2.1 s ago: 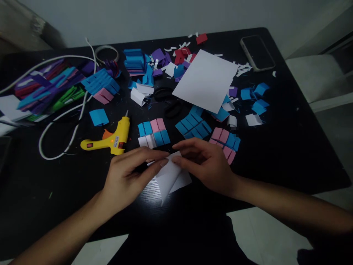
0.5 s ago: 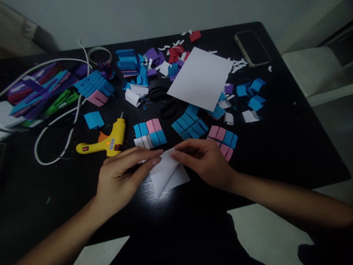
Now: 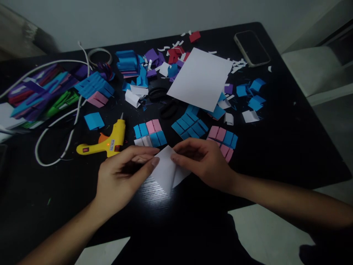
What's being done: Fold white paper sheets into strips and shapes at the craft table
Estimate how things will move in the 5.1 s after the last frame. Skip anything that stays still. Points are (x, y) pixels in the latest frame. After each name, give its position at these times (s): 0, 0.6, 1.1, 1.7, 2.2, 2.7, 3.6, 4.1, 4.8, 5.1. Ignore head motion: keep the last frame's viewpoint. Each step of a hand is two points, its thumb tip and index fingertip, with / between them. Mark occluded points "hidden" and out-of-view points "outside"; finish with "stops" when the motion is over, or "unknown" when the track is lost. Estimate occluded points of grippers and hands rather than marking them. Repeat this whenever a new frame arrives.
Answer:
small creased white paper sheet: (168, 169) (171, 177) (171, 179) (170, 171) (166, 178) (165, 178) (165, 174) (171, 171) (171, 176) (168, 180)
left hand: (157, 159)/(159, 151) (159, 167)/(164, 159) (158, 164)/(159, 162) (161, 162)/(159, 153) (159, 162)/(161, 159) (158, 161)/(161, 158) (158, 160)/(160, 158) (161, 161)/(162, 154) (161, 162)/(163, 153) (160, 163)/(162, 164)
right hand: (170, 162)/(170, 154) (170, 167)/(168, 159) (170, 168)/(168, 162) (171, 159)/(169, 157) (170, 161)/(166, 153) (169, 161)/(167, 153) (169, 155)/(167, 158) (170, 157)/(169, 156) (170, 161)/(168, 163) (169, 169)/(167, 168)

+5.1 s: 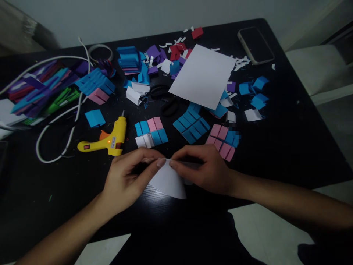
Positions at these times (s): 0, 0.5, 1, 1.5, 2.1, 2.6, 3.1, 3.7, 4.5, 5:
small creased white paper sheet: (169, 178) (169, 179) (169, 179) (170, 181) (172, 177) (170, 185) (168, 183) (172, 188) (168, 179) (167, 183)
left hand: (161, 161)/(163, 161) (160, 160)/(162, 162) (163, 163)/(164, 163) (163, 163)/(164, 164) (154, 157)/(156, 158) (162, 163)/(163, 165) (160, 161)/(161, 164) (158, 167)/(159, 171) (160, 160)/(162, 155) (162, 167)/(164, 160)
right hand: (171, 166)/(169, 166) (171, 165)/(169, 165) (171, 166)/(169, 165) (170, 165)/(168, 164) (172, 162)/(170, 161) (171, 168)/(169, 167) (170, 165)/(170, 165) (171, 171)/(170, 170) (171, 158)/(163, 156) (168, 165)/(166, 160)

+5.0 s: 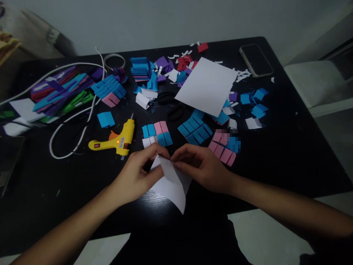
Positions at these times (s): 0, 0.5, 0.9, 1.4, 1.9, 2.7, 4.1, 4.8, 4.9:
small creased white paper sheet: (172, 183) (169, 187) (168, 198) (167, 188) (165, 192) (169, 179) (165, 177) (161, 154) (162, 156)
left hand: (166, 168)/(169, 161) (168, 169)/(168, 163) (173, 176)/(169, 163) (168, 165)/(170, 154) (170, 168)/(170, 156) (150, 165)/(169, 171) (143, 179)/(149, 181) (151, 150)/(157, 148) (153, 151)/(161, 148)
right hand: (173, 166)/(171, 161) (174, 178)/(164, 156) (176, 190)/(164, 178) (176, 183)/(167, 165) (174, 182)/(165, 165) (175, 180)/(173, 157) (176, 185)/(180, 163) (183, 157)/(178, 158) (181, 152)/(179, 160)

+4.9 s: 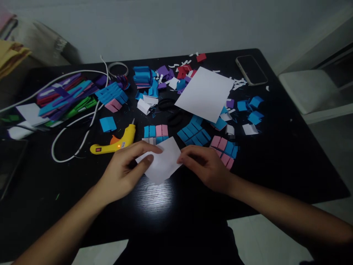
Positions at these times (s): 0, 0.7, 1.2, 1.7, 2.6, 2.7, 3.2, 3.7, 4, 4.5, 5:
small creased white paper sheet: (162, 160) (165, 159) (165, 162) (167, 159) (167, 158) (166, 160) (165, 169) (167, 174) (168, 178) (169, 185) (168, 184)
left hand: (153, 155)/(161, 152) (157, 165)/(165, 150) (159, 164)/(164, 152) (159, 166)/(165, 151) (155, 160)/(160, 153) (154, 159)/(159, 157) (155, 162)/(158, 157) (157, 169)/(167, 161) (159, 167)/(165, 162) (151, 168)/(162, 157) (163, 164)/(162, 162)
right hand: (180, 157)/(178, 164) (180, 161)/(176, 140) (178, 162)/(175, 142) (177, 160)/(178, 141) (178, 161)/(178, 141) (177, 162)/(177, 142) (176, 165)/(173, 145) (180, 165)/(172, 146) (177, 167)/(172, 147) (178, 169)/(168, 149) (179, 169)/(170, 149)

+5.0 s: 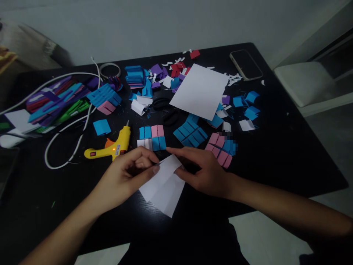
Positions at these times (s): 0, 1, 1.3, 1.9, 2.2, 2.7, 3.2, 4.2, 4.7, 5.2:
small creased white paper sheet: (165, 185) (164, 189) (163, 189) (164, 195) (170, 194) (167, 198) (166, 199) (184, 201) (187, 198) (184, 196)
left hand: (159, 166)/(158, 164) (157, 170)/(158, 166) (158, 172)/(157, 165) (156, 168)/(159, 166) (154, 183)/(167, 165) (160, 230)/(168, 167) (161, 164)/(160, 174) (158, 188)/(171, 172) (167, 194)/(171, 177) (163, 189)/(169, 172)
right hand: (175, 170)/(165, 150) (174, 171)/(171, 173) (175, 172)/(172, 174) (174, 174)/(173, 173) (174, 174)/(173, 171) (175, 174)/(174, 171) (173, 175)/(171, 168) (172, 183)/(168, 166) (173, 184)/(173, 169) (173, 181)/(175, 170)

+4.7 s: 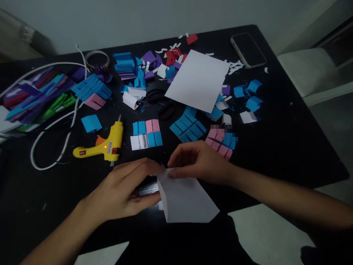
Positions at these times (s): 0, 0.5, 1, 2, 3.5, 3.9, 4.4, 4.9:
small creased white paper sheet: (185, 197) (181, 196) (184, 198) (181, 198) (187, 211) (189, 210) (184, 203) (184, 203)
left hand: (163, 193)/(167, 176) (159, 188)/(165, 170) (160, 189)/(164, 172) (162, 192)/(166, 174) (167, 193)/(176, 178) (168, 193)/(177, 178) (162, 187)/(170, 174) (163, 186)/(172, 170)
right hand: (169, 183)/(170, 167) (169, 181)/(171, 168) (170, 180)/(171, 167) (171, 184)/(171, 179) (167, 195)/(176, 191) (167, 194)/(175, 190) (171, 187)/(174, 183) (166, 184)/(171, 181)

